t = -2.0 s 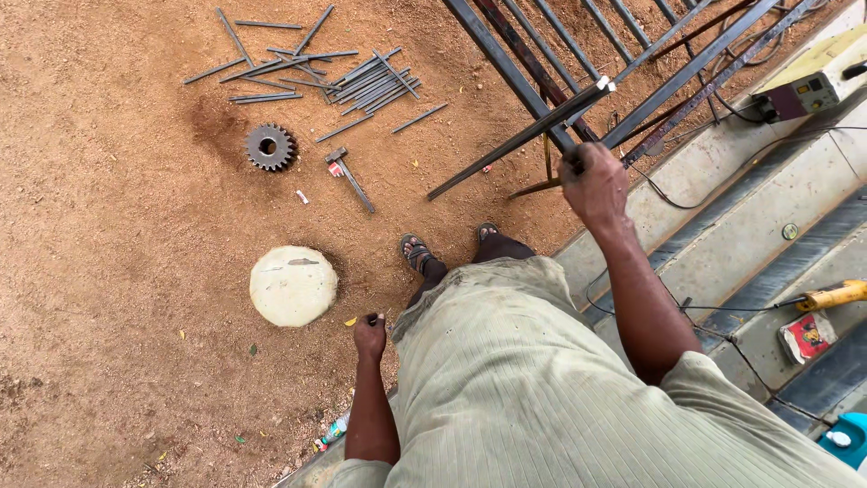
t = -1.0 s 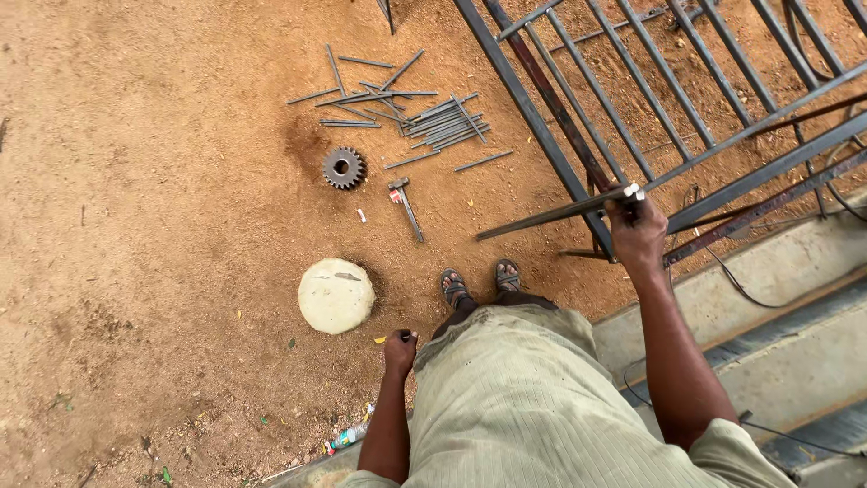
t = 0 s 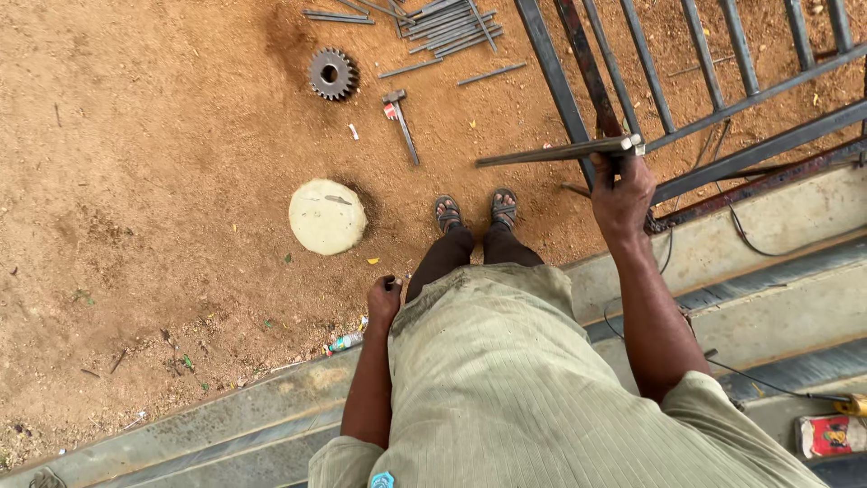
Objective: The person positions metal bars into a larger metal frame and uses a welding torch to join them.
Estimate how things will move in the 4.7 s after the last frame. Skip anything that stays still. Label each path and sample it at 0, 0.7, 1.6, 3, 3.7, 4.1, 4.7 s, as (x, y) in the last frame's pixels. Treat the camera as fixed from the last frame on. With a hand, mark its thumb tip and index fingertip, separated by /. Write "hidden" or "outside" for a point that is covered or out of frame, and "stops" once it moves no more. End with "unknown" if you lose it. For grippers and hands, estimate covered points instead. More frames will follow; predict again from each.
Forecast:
long square steel bar: (562, 153) (537, 205) (387, 85) outside outside outside outside
left hand: (402, 277)/(393, 274) (344, 255)/(339, 252) (288, 194)/(288, 199) outside outside outside outside
right hand: (596, 149)/(608, 143) (582, 209)/(585, 213) (388, 55)/(394, 83) outside outside outside outside

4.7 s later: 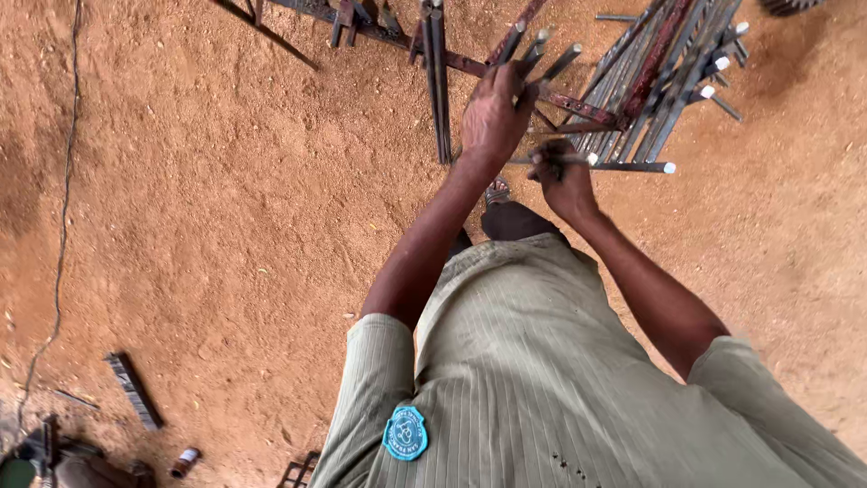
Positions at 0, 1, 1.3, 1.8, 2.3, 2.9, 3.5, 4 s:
long square steel bar: (553, 159) (491, 207) (481, 207) (472, 203) (466, 197) (504, 209) stops
square steel bar: (522, 70) (467, 181) (458, 186) (459, 185) (457, 191) (484, 153) (505, 110) (500, 102)
left hand: (539, 89)/(519, 68) (455, 195)/(459, 179) (445, 200)/(449, 184) (445, 198)/(448, 183) (447, 207)/(450, 189) (484, 156)/(487, 146) (524, 80)/(519, 82) (461, 58)/(439, 50)
right hand: (534, 161)/(538, 156) (485, 209)/(485, 202) (471, 208)/(469, 202) (460, 208)/(461, 199) (455, 206)/(451, 197) (499, 209)/(498, 202) (509, 217)/(514, 211) (511, 209)/(515, 202)

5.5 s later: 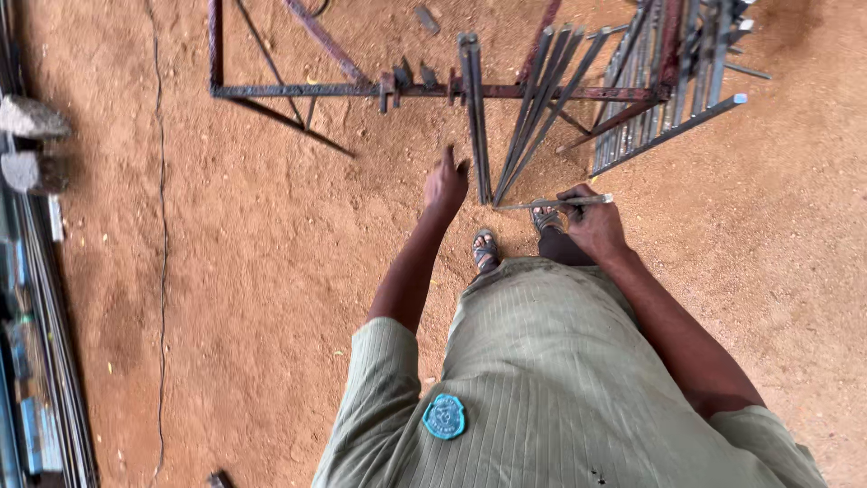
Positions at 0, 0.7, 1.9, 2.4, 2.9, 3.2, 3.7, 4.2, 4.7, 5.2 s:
long square steel bar: (555, 203) (567, 241) (842, 67) (815, 12) outside outside (820, 12) (806, 7) (776, 14) outside
square steel bar: hidden hidden outside outside outside outside (797, 8) outside outside (697, 36)
left hand: (466, 162)/(448, 145) (459, 303)/(447, 296) outside outside outside outside outside outside outside outside
right hand: (558, 207)/(563, 200) (564, 245)/(566, 246) (835, 52)/(839, 76) (792, 8)/(817, 17) (799, 7)/(807, 12) (805, 7)/(817, 14) (796, 18)/(816, 22) (792, 32)/(795, 23) (778, 30)/(771, 29) outside

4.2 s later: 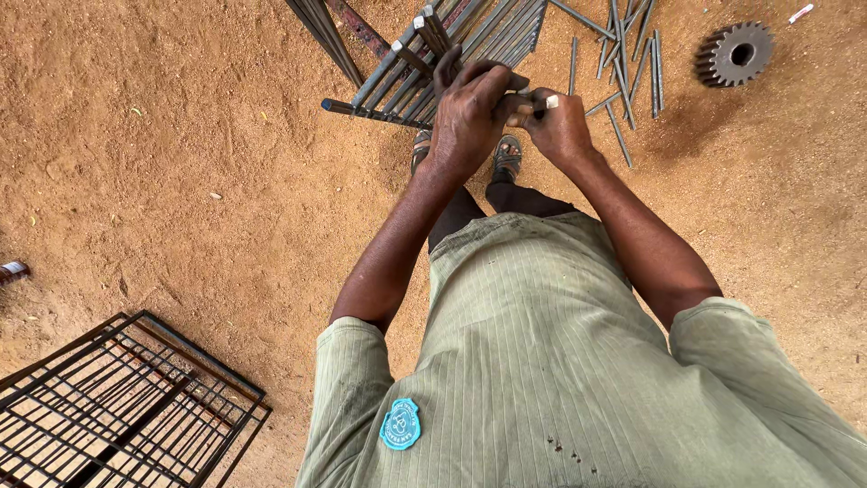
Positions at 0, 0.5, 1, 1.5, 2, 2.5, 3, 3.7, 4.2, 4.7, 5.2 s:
long square steel bar: (538, 104) (539, 95) (566, 96) (585, 106) (581, 120) (577, 132) (583, 184) outside outside outside outside
square steel bar: (516, 95) (530, 93) (467, 55) (473, 64) (469, 62) (469, 57) (469, 57) (469, 57) hidden hidden hidden
left hand: (524, 98)/(516, 86) (534, 99)/(527, 89) (439, 18)/(442, 7) (447, 36)/outside (449, 2)/outside (466, 92)/(426, 55) (430, 256)/(428, 254) (592, 134)/(581, 123) (674, 55)/(649, 52) outside outside
right hand: (514, 116)/(525, 111) (528, 109)/(529, 104) (554, 98)/(562, 91) (576, 97)/(581, 105) (579, 110)/(584, 113) (580, 124)/(581, 130) (584, 180)/(585, 185) outside outside outside outside

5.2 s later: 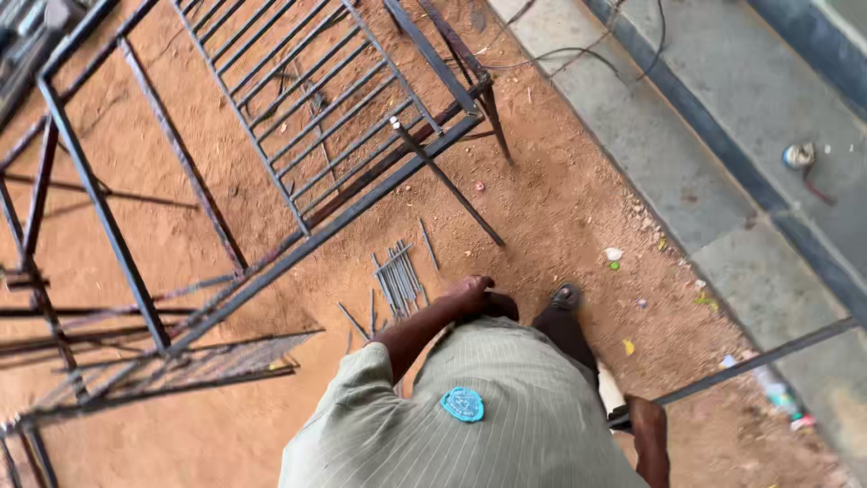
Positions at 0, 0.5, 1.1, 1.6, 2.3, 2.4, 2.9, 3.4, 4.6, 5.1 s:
long square steel bar: (704, 384) (686, 187) (550, 13) outside outside outside (216, 44) (212, 62) (218, 67) (222, 78)
left hand: (496, 299)/(492, 291) (632, 203)/(640, 165) (548, 26)/(529, 36) outside (300, 18)/(279, 9) (284, 40)/(267, 30) (281, 138)/(277, 141) (271, 151)/(268, 154) stops
right hand: (620, 392)/(615, 411) (694, 217)/(690, 234) (628, 30)/(649, 18) outside outside outside (205, 9)/(204, 15) (202, 36)/(205, 39) stops

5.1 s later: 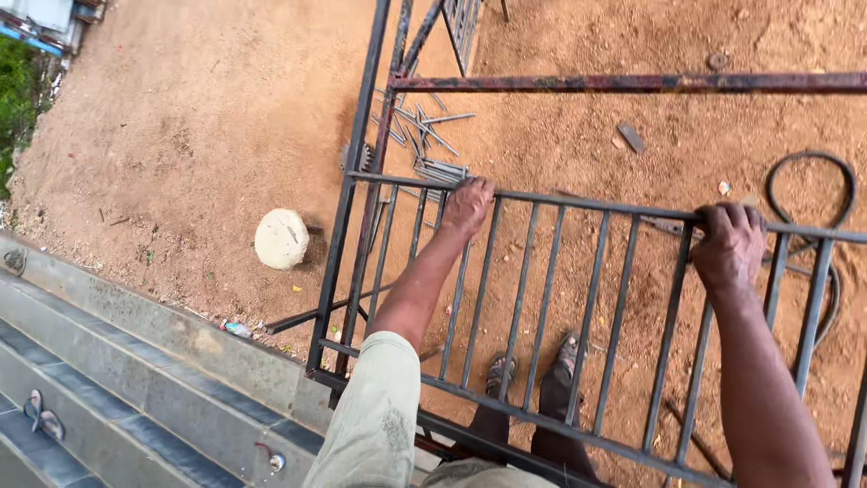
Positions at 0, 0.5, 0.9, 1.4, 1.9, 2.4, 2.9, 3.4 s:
long square steel bar: (596, 205) (624, 216) (661, 215) stops
left hand: (479, 195)/(485, 186) (494, 219)/(501, 182) (528, 357)/(533, 338) (533, 425)/(539, 401) (633, 464)/(634, 438) outside outside outside
right hand: (708, 224)/(702, 221) (726, 261)/(753, 247) outside outside outside outside outside outside

